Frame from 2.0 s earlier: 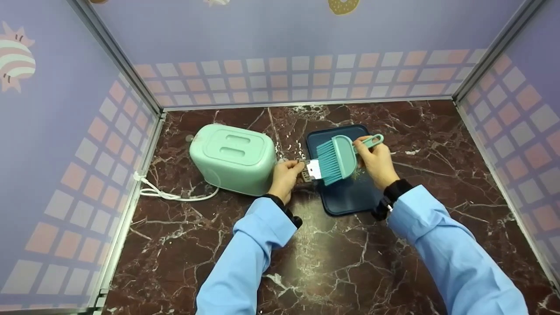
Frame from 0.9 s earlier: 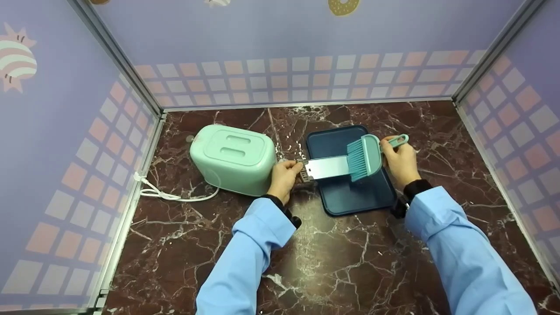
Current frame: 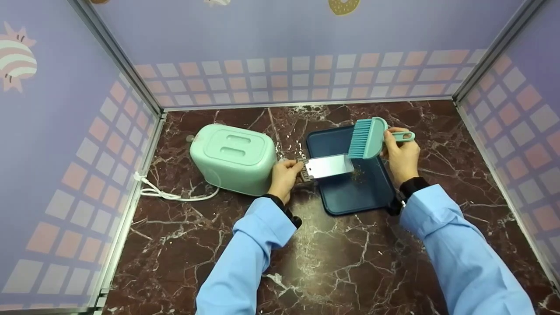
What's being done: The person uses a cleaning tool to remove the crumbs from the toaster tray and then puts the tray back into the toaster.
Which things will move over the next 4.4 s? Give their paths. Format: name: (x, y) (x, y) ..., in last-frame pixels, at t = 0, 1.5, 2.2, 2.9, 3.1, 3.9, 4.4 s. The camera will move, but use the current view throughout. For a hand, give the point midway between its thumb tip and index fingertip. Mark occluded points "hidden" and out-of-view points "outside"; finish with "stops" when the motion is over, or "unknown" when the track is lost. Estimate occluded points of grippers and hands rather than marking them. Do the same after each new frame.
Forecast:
teal hand brush: (374, 138) (371, 153) (385, 139) (413, 144) (415, 150) (423, 156) (422, 159)
right hand: (383, 127) (379, 135) (396, 127) (422, 138) (425, 144) (440, 156) (435, 167)

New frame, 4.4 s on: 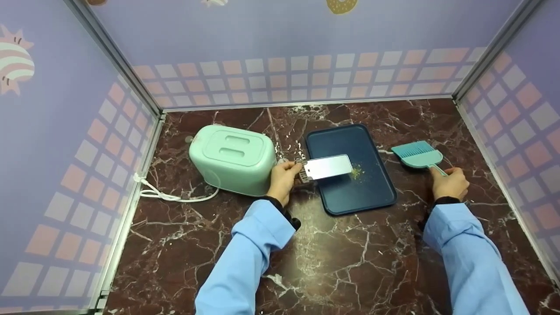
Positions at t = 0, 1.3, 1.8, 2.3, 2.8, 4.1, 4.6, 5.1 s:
metal toaster crumb tray: (326, 167) (326, 167) (328, 164) (327, 161) (328, 155) (334, 153) (330, 149) (326, 149)
left hand: (298, 161) (298, 161) (299, 159) (301, 159) (305, 159) (310, 158) (318, 166) (328, 171)
right hand: (435, 166) (427, 177) (414, 159) (365, 154) (330, 168) (325, 172) (333, 164) (339, 160)

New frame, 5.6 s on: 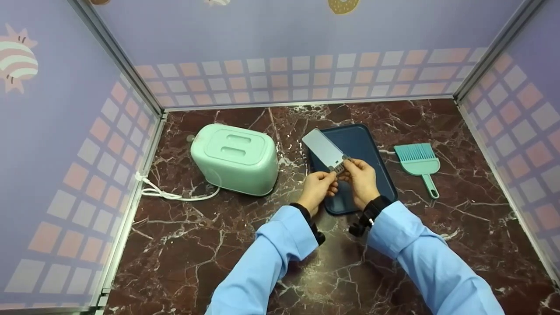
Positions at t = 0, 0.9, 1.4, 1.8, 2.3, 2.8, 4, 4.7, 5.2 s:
metal toaster crumb tray: (325, 151) (328, 148) (323, 153) (314, 164) (308, 172) (303, 181) (298, 184) (294, 183) (293, 183)
left hand: (334, 173) (301, 162) (263, 133) stops
right hand: (340, 157) (348, 150) (345, 152) (338, 161) (331, 169) (325, 176) (317, 178) (314, 178) (311, 178)

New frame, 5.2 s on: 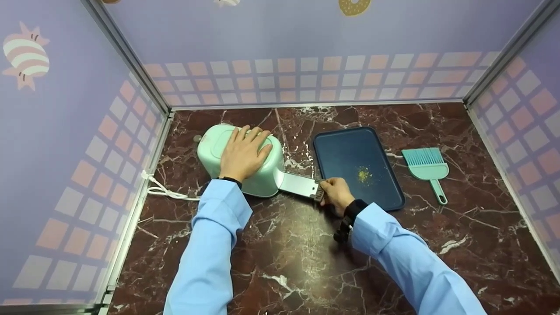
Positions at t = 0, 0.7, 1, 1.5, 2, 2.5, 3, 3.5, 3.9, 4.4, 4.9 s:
metal toaster crumb tray: (298, 186) (294, 185) (295, 184) (291, 184) (286, 183) stops
right hand: (317, 181) (309, 182) (309, 181) (301, 181) (292, 184) (287, 183) (285, 183) stops

